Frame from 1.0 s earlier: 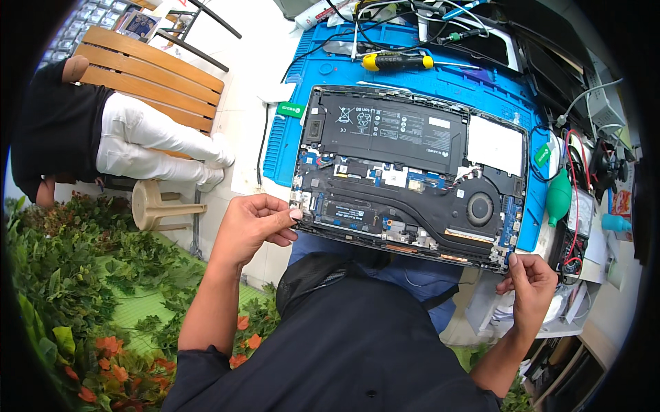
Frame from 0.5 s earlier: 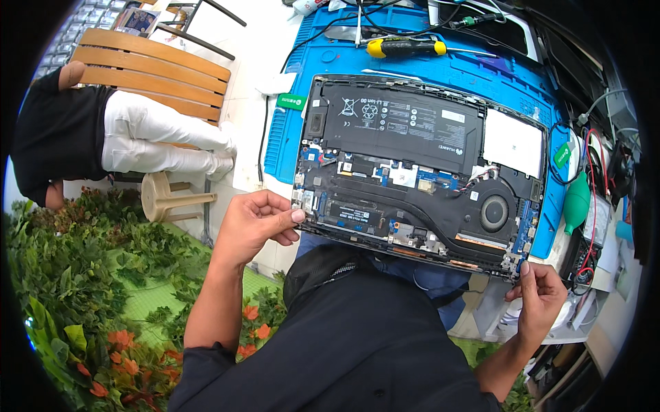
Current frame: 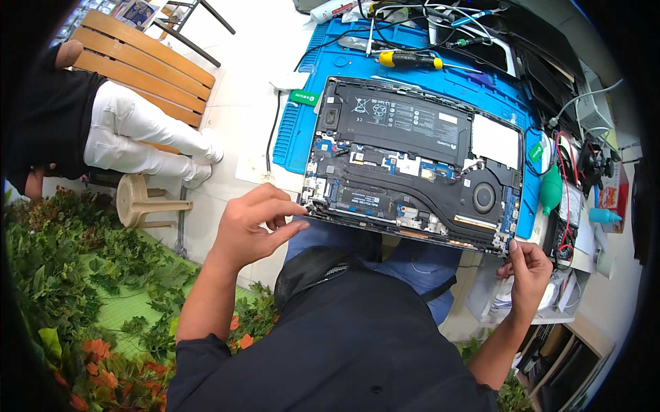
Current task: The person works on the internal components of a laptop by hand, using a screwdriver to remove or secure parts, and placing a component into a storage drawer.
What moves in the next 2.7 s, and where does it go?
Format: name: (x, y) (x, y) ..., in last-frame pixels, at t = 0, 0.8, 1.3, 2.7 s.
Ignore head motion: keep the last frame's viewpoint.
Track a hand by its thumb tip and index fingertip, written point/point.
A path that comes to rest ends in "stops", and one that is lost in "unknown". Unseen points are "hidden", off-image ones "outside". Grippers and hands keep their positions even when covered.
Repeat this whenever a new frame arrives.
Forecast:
left hand: (303, 222)/(300, 211) (308, 217)/(306, 208) (309, 225)/(310, 205) (316, 202)/(299, 192)
right hand: (515, 241)/(510, 250) (515, 239)/(510, 248) (515, 240)/(509, 248) (346, 233)/(338, 221)

